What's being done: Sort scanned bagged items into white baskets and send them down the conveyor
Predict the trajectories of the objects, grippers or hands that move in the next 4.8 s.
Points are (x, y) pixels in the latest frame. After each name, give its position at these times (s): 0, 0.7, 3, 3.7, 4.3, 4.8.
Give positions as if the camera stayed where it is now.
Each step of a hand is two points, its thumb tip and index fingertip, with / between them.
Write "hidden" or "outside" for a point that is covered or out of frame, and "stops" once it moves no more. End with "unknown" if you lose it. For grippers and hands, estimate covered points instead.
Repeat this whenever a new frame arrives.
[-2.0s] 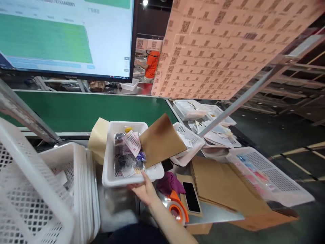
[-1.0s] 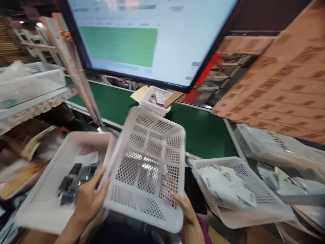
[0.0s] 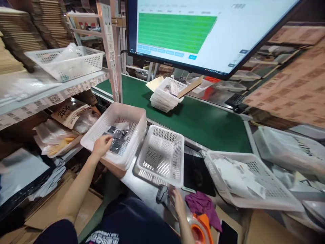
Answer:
grey barcode scanner: (162, 195) (149, 184) hidden hidden hidden hidden
black item in clear bag: hidden hidden hidden (151, 135) (157, 140) (157, 140)
black item in clear bag: hidden hidden (113, 129) (120, 137) (120, 135) (121, 143)

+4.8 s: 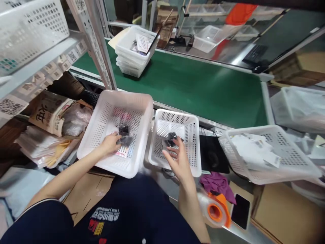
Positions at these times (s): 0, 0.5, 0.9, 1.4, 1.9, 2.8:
black item in clear bag: (125, 141) (137, 144) (191, 142) (171, 140) stops
black item in clear bag: (123, 130) (123, 130) (125, 131) (124, 126) (188, 146) (172, 151)
black item in clear bag: hidden hidden hidden hidden (104, 141) (82, 126)
left hand: (119, 144)/(121, 141) (140, 154)/(135, 130) (126, 137)/(125, 124) (125, 122)/(122, 121) (130, 134)/(134, 127) (81, 131)/(76, 126)
right hand: (164, 150)/(177, 136) (137, 147)/(138, 133) (190, 143)/(195, 141) (174, 151)/(184, 139) (180, 147)/(185, 142) unknown

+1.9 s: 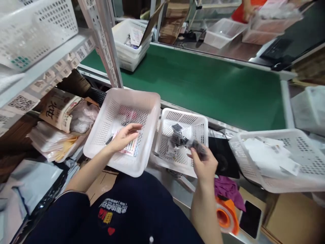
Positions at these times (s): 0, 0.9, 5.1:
black item in clear bag: (197, 148) (181, 152) hidden
black item in clear bag: (110, 140) (89, 124) hidden
brown paper envelope: (302, 220) (302, 220) (224, 183)
left hand: (136, 133)/(140, 126) (89, 129)/(84, 124) (158, 171)/(168, 165)

